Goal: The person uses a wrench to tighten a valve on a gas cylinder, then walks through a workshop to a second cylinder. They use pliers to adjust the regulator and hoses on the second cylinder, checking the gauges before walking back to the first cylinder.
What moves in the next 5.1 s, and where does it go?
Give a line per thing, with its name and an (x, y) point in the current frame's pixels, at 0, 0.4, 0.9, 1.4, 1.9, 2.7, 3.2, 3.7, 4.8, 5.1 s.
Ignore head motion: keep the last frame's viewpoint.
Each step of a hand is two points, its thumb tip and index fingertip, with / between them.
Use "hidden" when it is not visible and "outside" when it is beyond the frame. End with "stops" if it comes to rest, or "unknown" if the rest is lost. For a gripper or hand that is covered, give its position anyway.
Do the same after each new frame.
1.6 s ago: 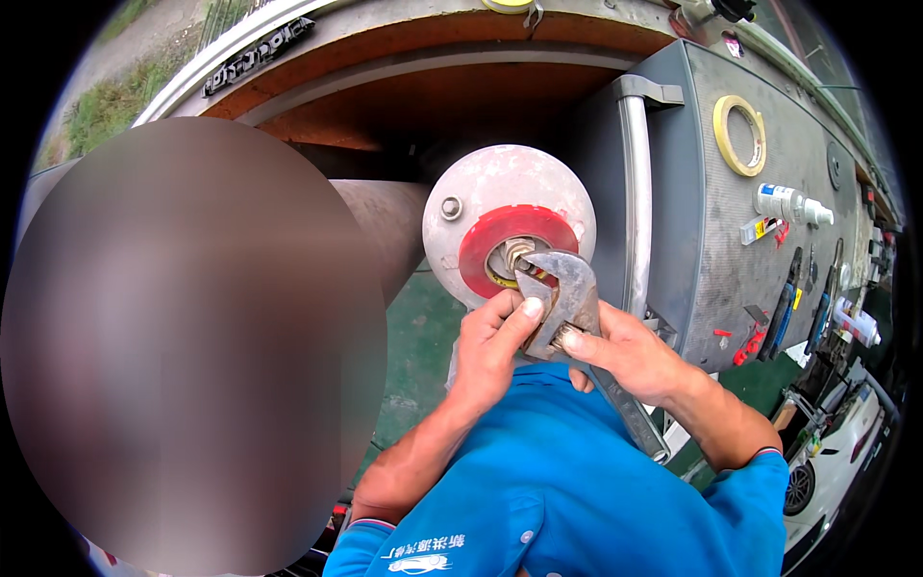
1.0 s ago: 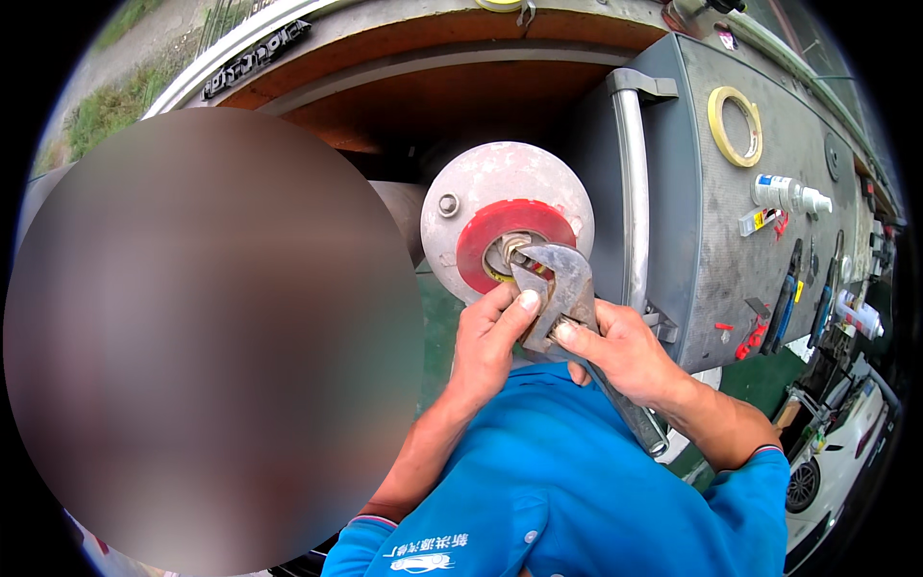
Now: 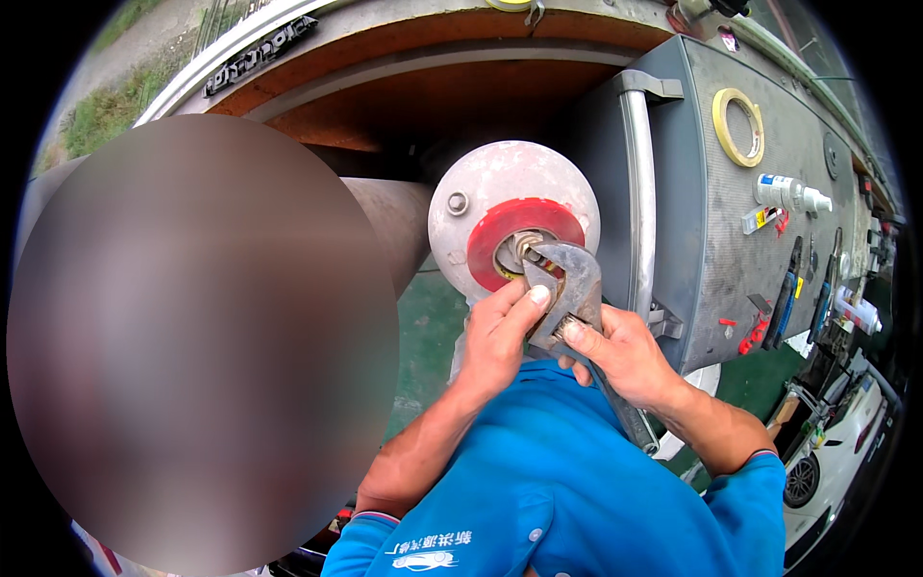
large steel adjustable wrench: (591, 343) (587, 344) (600, 341) (631, 321) (617, 338) (592, 367) (585, 349) (585, 349) (600, 323) (614, 310)
left hand: (536, 290)/(555, 294) (545, 281)/(565, 298) (550, 291)/(542, 305) (614, 331)/(631, 292) (606, 343)/(615, 322) (564, 331)/(604, 281) (532, 252)/(548, 231) (534, 251)/(551, 232) (547, 281)/(572, 294) (554, 273)/(585, 292)
right hand: (570, 322)/(559, 334) (566, 331)/(560, 340) (597, 376)/(609, 372) (628, 355)/(626, 325) (620, 359)/(608, 363) (578, 333)/(556, 339) (567, 319)/(539, 314) (563, 316)/(538, 321) (567, 312)/(567, 327) (580, 304)/(583, 320)

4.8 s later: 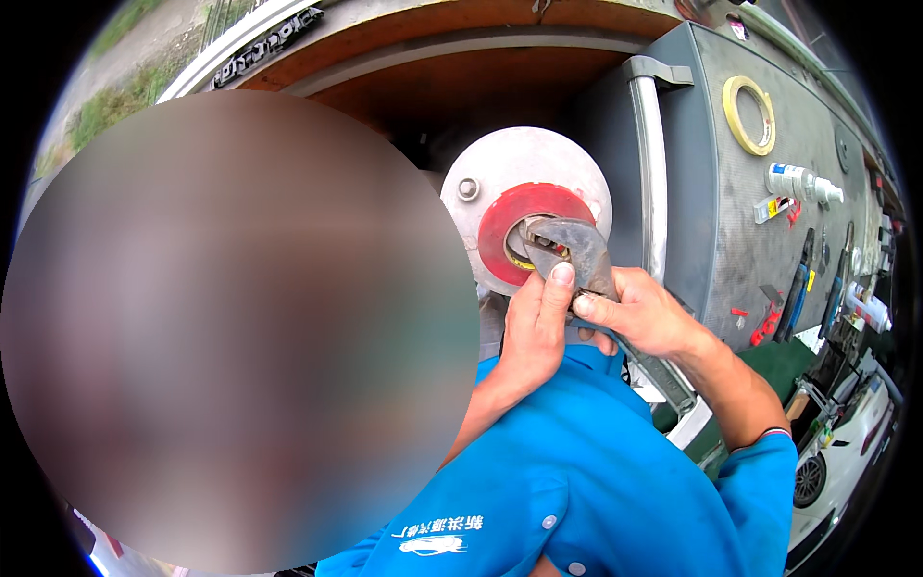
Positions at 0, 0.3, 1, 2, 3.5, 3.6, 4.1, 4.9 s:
large steel adjustable wrench: (611, 310) (625, 297) (612, 384) (565, 434) hidden hidden (823, 370) (849, 318)
left hand: (558, 266)/(583, 280) (565, 259)/(596, 279) (548, 351)/(561, 338) (623, 348)/(617, 333) (826, 379)/(824, 373) (829, 386)/(827, 379) (833, 369)/(828, 366) (848, 320)/(849, 319)
right hand: (578, 298)/(579, 314) (592, 290)/(595, 307) (591, 379)/(587, 371) (550, 435)/(547, 439) (726, 409)/(723, 414) (735, 411)/(732, 415) (819, 375)/(817, 377) (859, 340)/(855, 336)

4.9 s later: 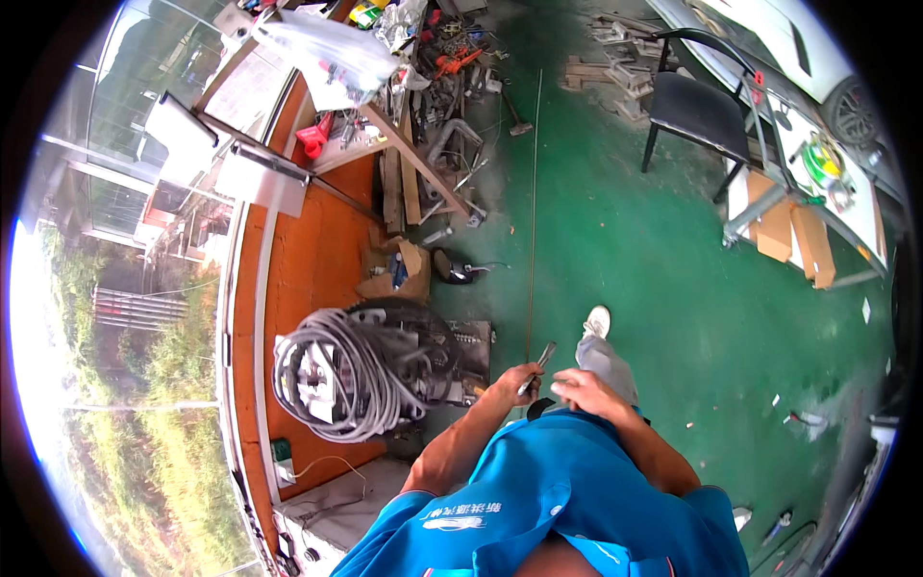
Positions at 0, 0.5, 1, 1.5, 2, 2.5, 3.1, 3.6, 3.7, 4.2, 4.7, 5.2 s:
large steel adjustable wrench: (535, 371) (502, 238) (450, 172) hidden hidden hidden hidden hidden hidden hidden hidden hidden
left hand: (541, 365)/(536, 371) (507, 267)/(507, 266) (468, 182)/(466, 186) (505, 188)/(489, 188) (555, 398)/(551, 413) (673, 437)/(677, 436) (634, 516)/(637, 513) outside outside outside outside outside
right hand: (557, 383)/(560, 374) (657, 237)/(657, 242) (686, 301)/(688, 306) (666, 227)/(667, 235) (656, 182)/(660, 180) (508, 324)/(511, 324) outside outside outside outside outside outside

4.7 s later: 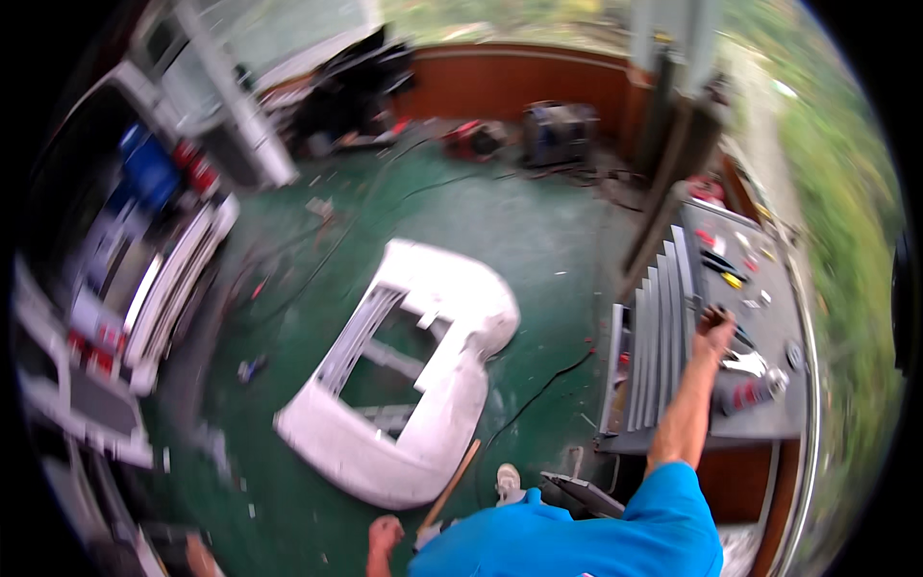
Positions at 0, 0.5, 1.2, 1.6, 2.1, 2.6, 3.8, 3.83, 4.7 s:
blue and black long pliers: (730, 327) (412, 403) outside outside hidden hidden hidden hidden hidden
left hand: (396, 525)/(397, 529) (388, 538)/(383, 532) outside outside outside outside unknown
right hand: (723, 310)/(714, 310) (434, 404)/(445, 412) outside outside outside outside outside outside unknown

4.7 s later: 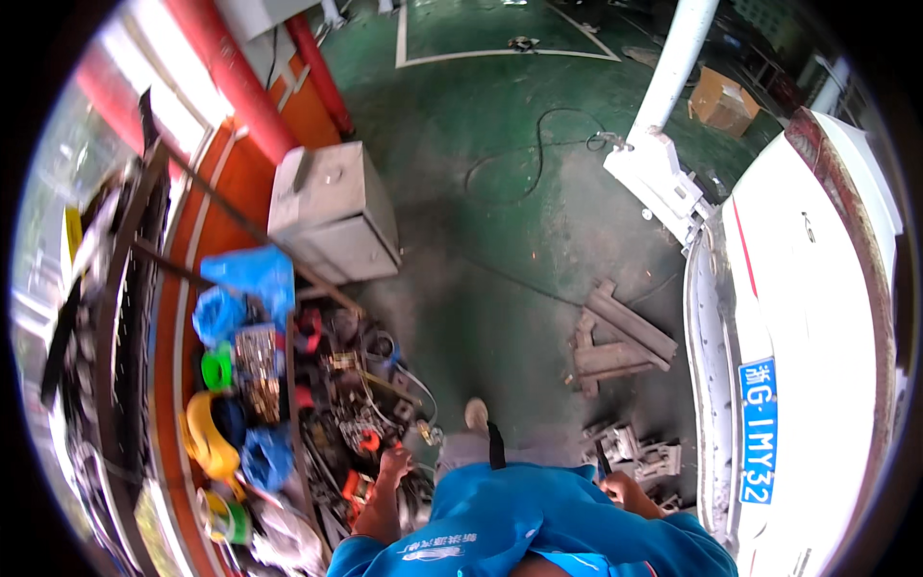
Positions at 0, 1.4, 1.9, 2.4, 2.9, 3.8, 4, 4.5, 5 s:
blue and black long pliers: (603, 467) (585, 163) (637, 114) (674, 116) (691, 123) (760, 147) (771, 149) (793, 154) (784, 142)
left hand: (394, 455)/(396, 458) (491, 65)/(491, 66) (552, 66)/(552, 66) (603, 72)/(603, 72) (684, 74)/(681, 75) (723, 105)/(722, 105) (742, 101)/(741, 102) (744, 115)/(744, 116) (750, 103)/(751, 103)
right hand: (591, 491)/(596, 490) (576, 165)/(579, 167) (626, 112)/(628, 114) (668, 113)/(667, 115) (683, 115)/(683, 119) (754, 143)/(755, 144) (761, 141)/(762, 141) (790, 154)/(790, 152) (782, 141)/(783, 142)

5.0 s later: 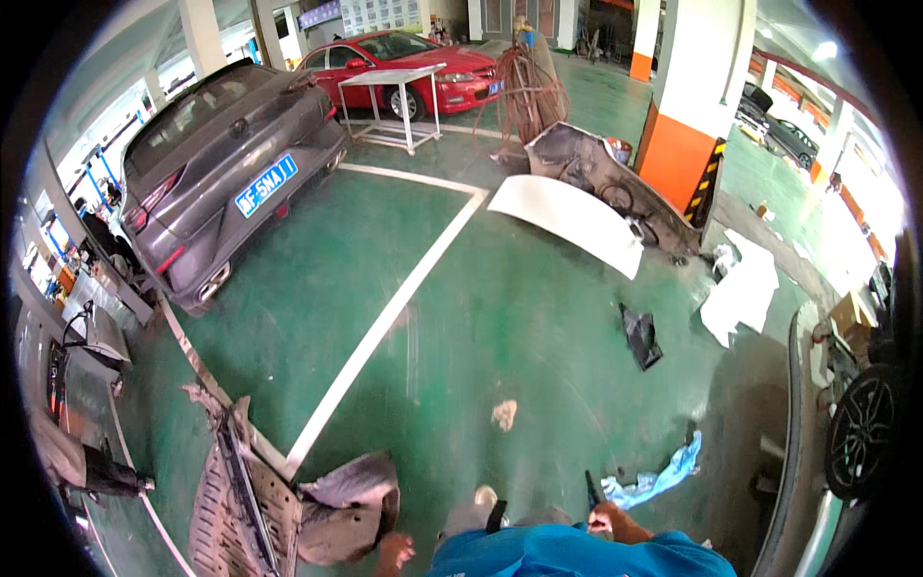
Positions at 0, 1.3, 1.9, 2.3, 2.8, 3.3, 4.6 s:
blue and black long pliers: (593, 498) (510, 229) (493, 153) (479, 103) (475, 84) (484, 67) (548, 68)
left hand: (405, 532)/(407, 538) (383, 197)/(383, 199) (404, 175)/(404, 177) (413, 147)/(411, 148) (463, 84)/(464, 85) (463, 93)/(462, 95) (543, 89)/(543, 91)
right hand: (585, 527)/(591, 524) (509, 243)/(510, 241) (488, 157)/(490, 158) (473, 105)/(473, 107) (469, 85)/(470, 87) (477, 67)/(480, 68) (540, 65)/(546, 68)

